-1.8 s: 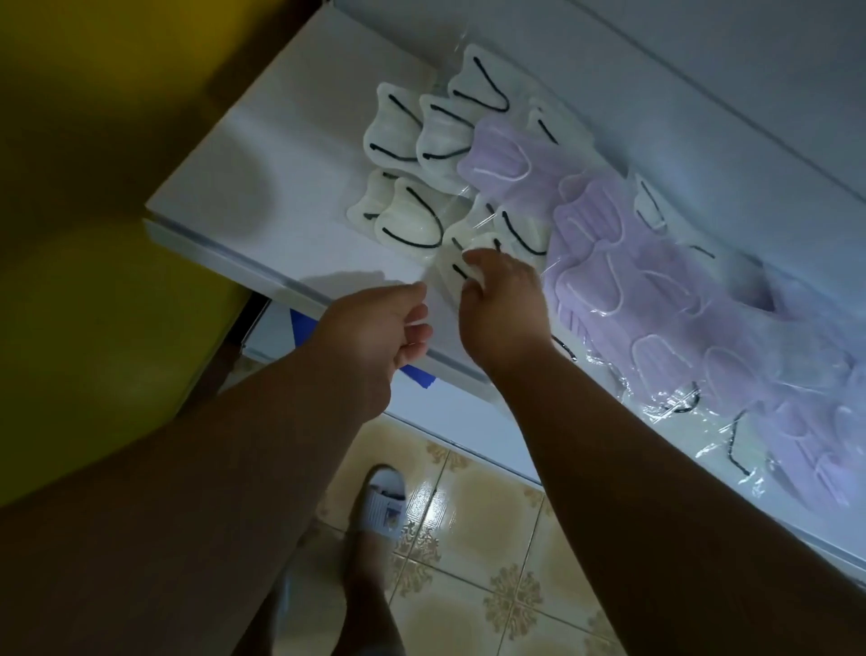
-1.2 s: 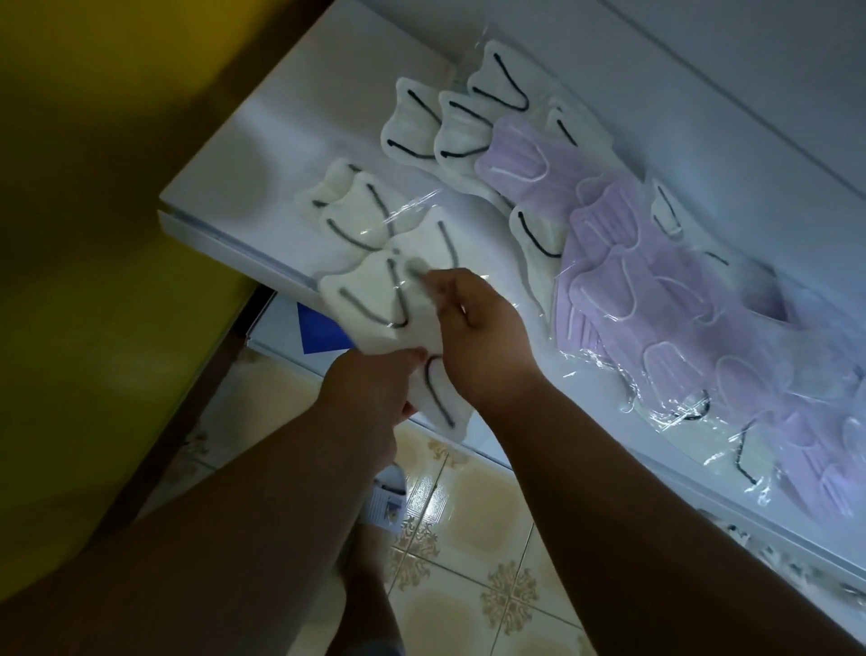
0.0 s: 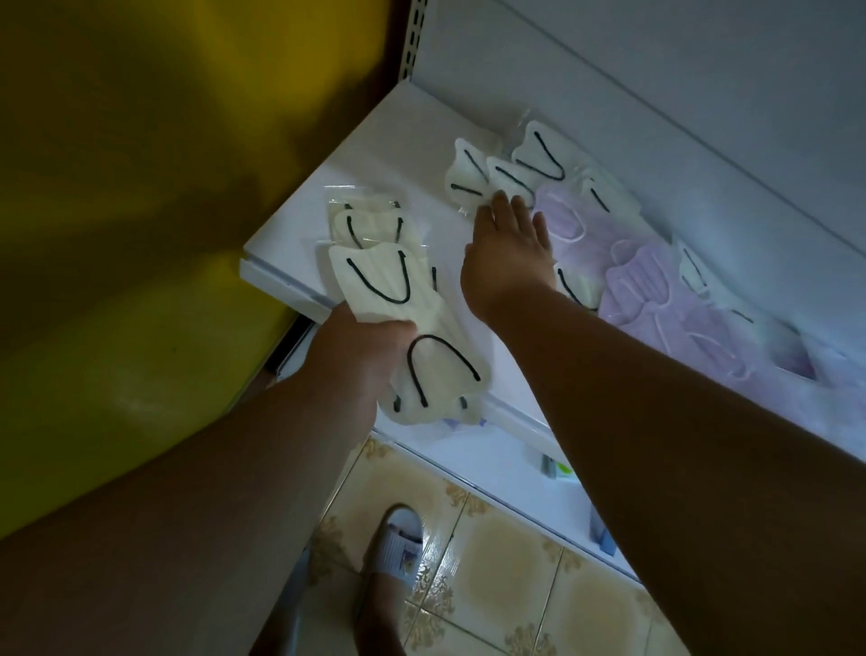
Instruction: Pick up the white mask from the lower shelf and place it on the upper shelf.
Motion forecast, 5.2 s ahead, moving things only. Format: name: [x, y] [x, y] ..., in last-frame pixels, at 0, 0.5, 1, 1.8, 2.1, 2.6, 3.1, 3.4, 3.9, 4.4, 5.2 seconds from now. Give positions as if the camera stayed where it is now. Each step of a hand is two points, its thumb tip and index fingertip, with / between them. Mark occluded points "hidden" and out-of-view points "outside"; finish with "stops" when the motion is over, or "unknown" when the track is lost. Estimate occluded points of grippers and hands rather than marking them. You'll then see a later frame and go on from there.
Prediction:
bunch of white masks with black loops: [399, 314] [423, 332] [427, 346] [401, 397] [490, 617] hidden hidden hidden hidden hidden hidden
left hand: [430, 319]/[407, 299] [413, 282]/[435, 310] [426, 367]/[405, 346] [403, 443]/[395, 402] outside/[469, 622] unknown
right hand: [483, 246]/[490, 198] [472, 332]/[434, 347] [490, 353]/[486, 336] [465, 425]/[470, 442] outside/[537, 623] unknown

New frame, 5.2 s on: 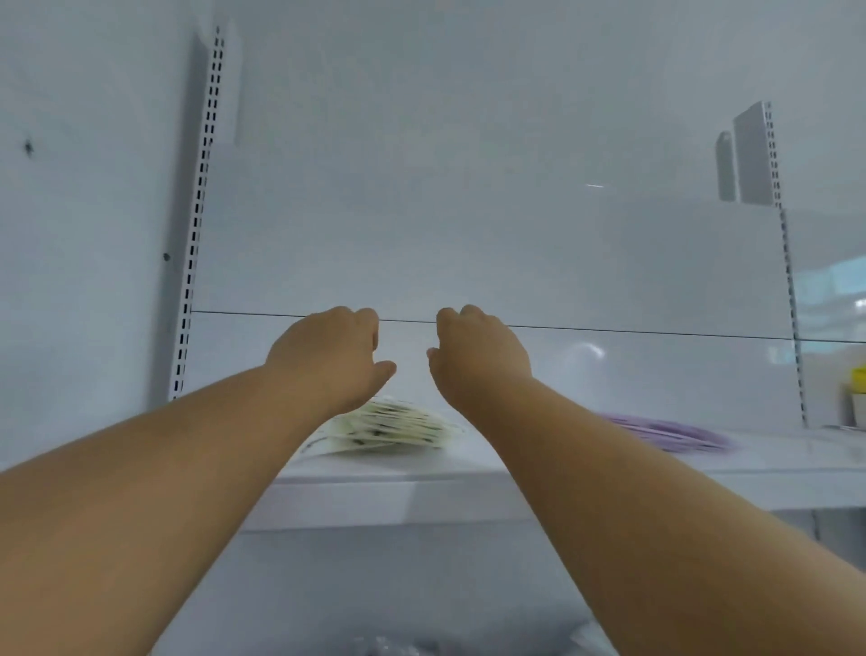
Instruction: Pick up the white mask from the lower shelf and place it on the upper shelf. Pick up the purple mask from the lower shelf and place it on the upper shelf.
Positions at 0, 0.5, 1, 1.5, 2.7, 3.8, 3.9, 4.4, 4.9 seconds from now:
left hand: [396, 357]/[370, 345] outside outside outside outside outside outside outside outside
right hand: [442, 345]/[446, 339] outside outside outside outside outside outside outside outside

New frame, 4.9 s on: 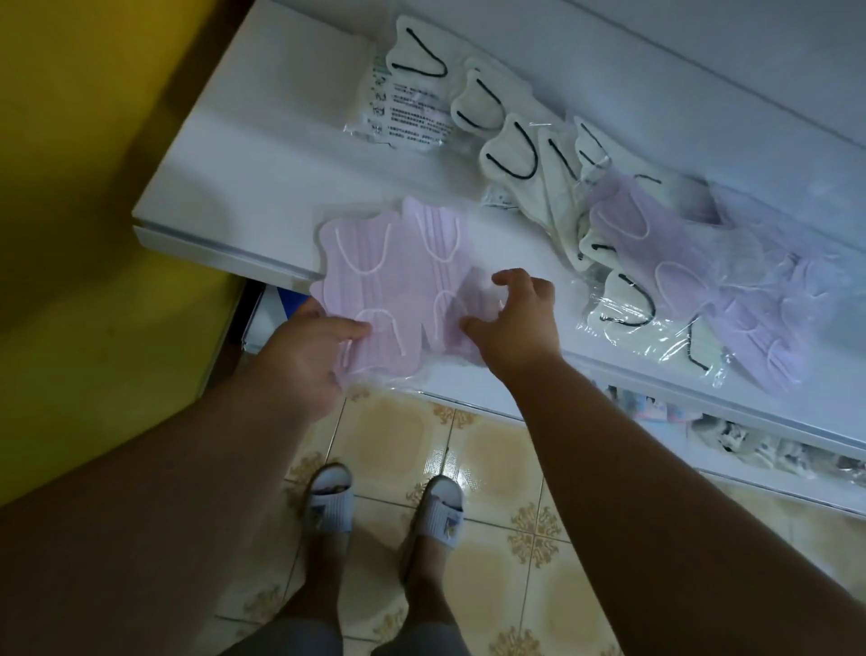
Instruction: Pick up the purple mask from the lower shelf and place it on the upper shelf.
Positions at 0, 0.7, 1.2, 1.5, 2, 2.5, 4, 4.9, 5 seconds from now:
bunch of wrapped purple masks: [399, 291] [437, 317] [513, 340] [501, 331] [576, 344] [571, 323] [573, 324] [521, 329] [525, 333]
left hand: [373, 328]/[358, 308] [407, 350]/[403, 330] [486, 371]/[474, 338] [494, 352]/[476, 323] [544, 331]/[579, 363] [563, 303]/[555, 312] [554, 281]/[555, 296] [521, 331]/[498, 308] [523, 330]/[505, 307]
right hand: [463, 320]/[491, 280] [487, 340]/[498, 346] [601, 333]/[612, 342] unknown

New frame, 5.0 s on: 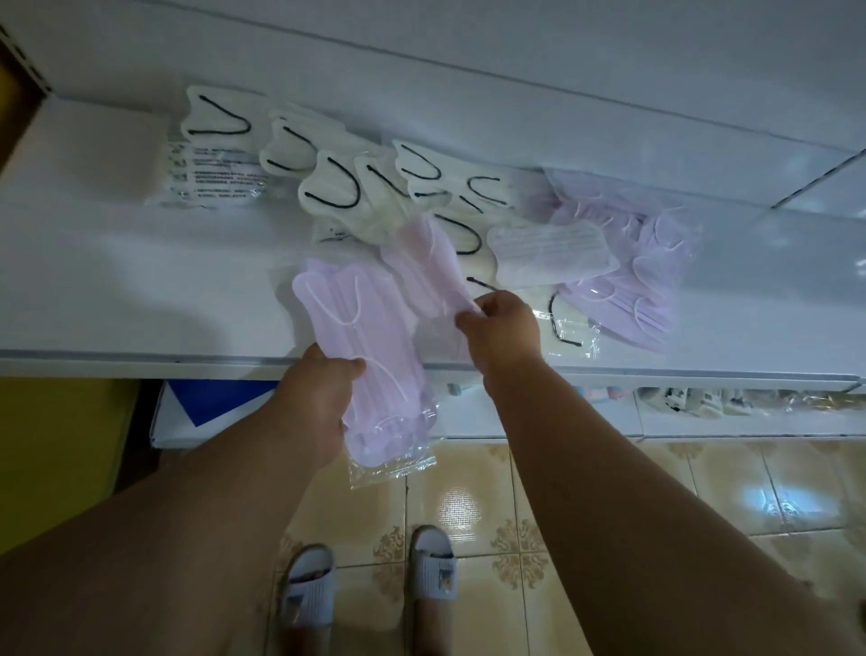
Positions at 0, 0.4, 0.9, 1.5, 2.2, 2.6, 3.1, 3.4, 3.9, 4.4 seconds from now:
bunch of wrapped purple masks: [368, 358] [393, 349] [421, 338] [401, 346] [385, 329] [431, 387] [569, 540] outside hidden hidden
left hand: [370, 355]/[358, 336] [405, 333]/[402, 324] [429, 340]/[423, 319] [403, 340]/[397, 322] [388, 328]/[381, 306] [436, 413]/[433, 373] [618, 608]/[584, 565] unknown
right hand: [462, 321]/[467, 316] [430, 362]/[448, 336] [530, 302]/[518, 266] [519, 249]/[514, 240] [555, 277]/[568, 271] [499, 361]/[496, 377] [669, 591]/[650, 559] unknown

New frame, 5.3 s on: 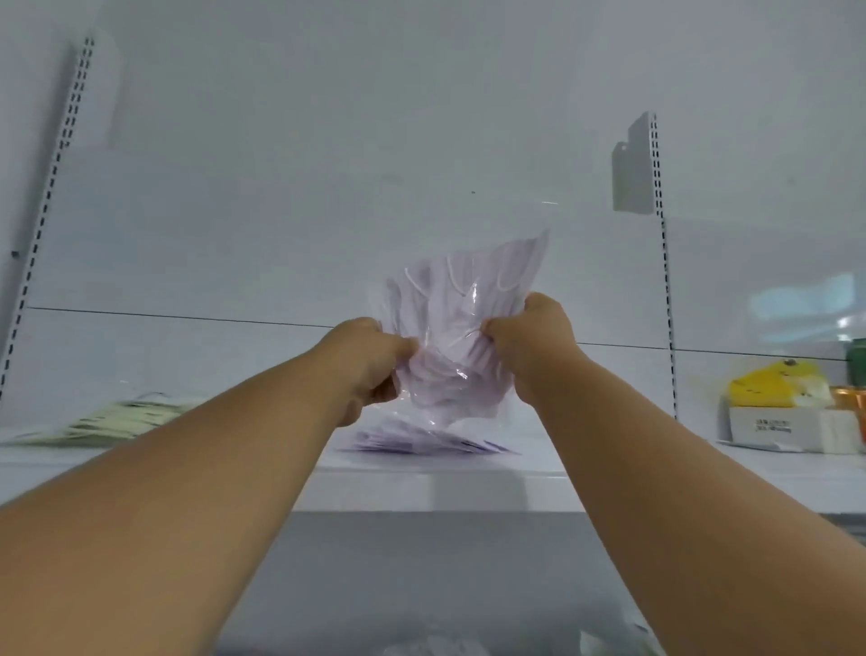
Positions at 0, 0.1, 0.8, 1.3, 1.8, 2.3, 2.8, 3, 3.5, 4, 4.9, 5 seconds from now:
bunch of wrapped purple masks: [453, 331] [458, 348] [455, 430] [455, 430] hidden hidden hidden hidden hidden hidden hidden hidden
left hand: [412, 350]/[406, 350] [413, 360]/[410, 355] [437, 361]/[423, 339] outside/[373, 643] outside outside outside outside outside outside outside outside
right hand: [494, 332]/[489, 324] [495, 341]/[488, 334] [461, 352]/[474, 335] [481, 605]/[489, 566] outside outside outside outside outside outside outside outside

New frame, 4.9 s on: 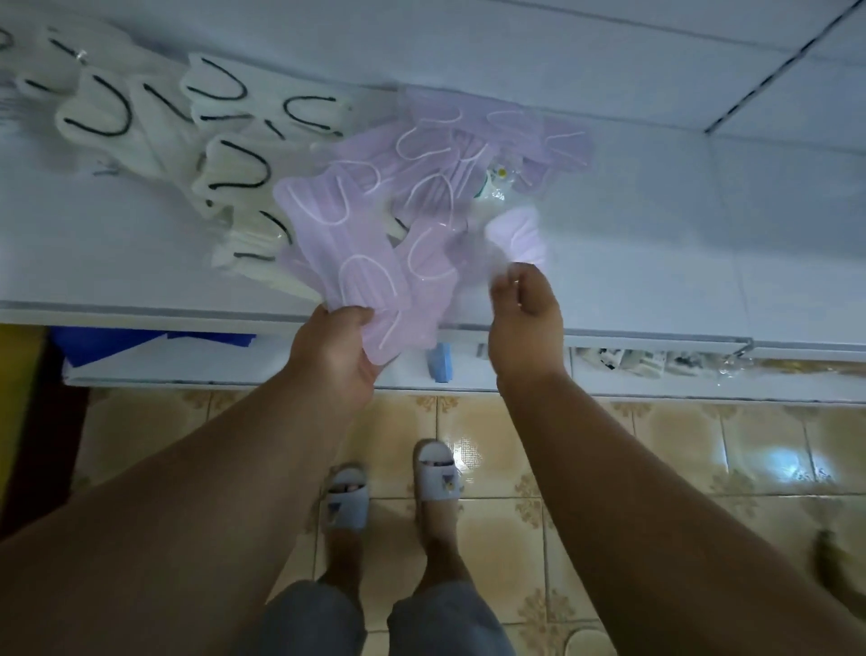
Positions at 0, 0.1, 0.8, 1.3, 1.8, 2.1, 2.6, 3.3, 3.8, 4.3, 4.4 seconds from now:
bunch of wrapped purple masks: [372, 271] [383, 267] [361, 264] [352, 254] [342, 259] [348, 280] [347, 293] [323, 284] [319, 287] [329, 285] [337, 281]
left hand: [375, 312]/[370, 292] [368, 299]/[391, 298] [321, 325]/[311, 312] [285, 262]/[275, 255] [296, 309]/[274, 267] [328, 329]/[325, 287] [327, 325]/[334, 290] [313, 279]/[314, 262] [303, 283]/[302, 268] [301, 265]/[312, 263] [291, 245]/[319, 252]
right hand: [498, 278]/[485, 289] [420, 306]/[408, 316] [397, 274]/[408, 272] [398, 261]/[411, 251] [427, 240]/[434, 240] [384, 247]/[394, 239] [380, 257]/[384, 253] [345, 250]/[352, 258] [392, 224]/[386, 204] [405, 220]/[411, 204] [392, 248]/[388, 204]

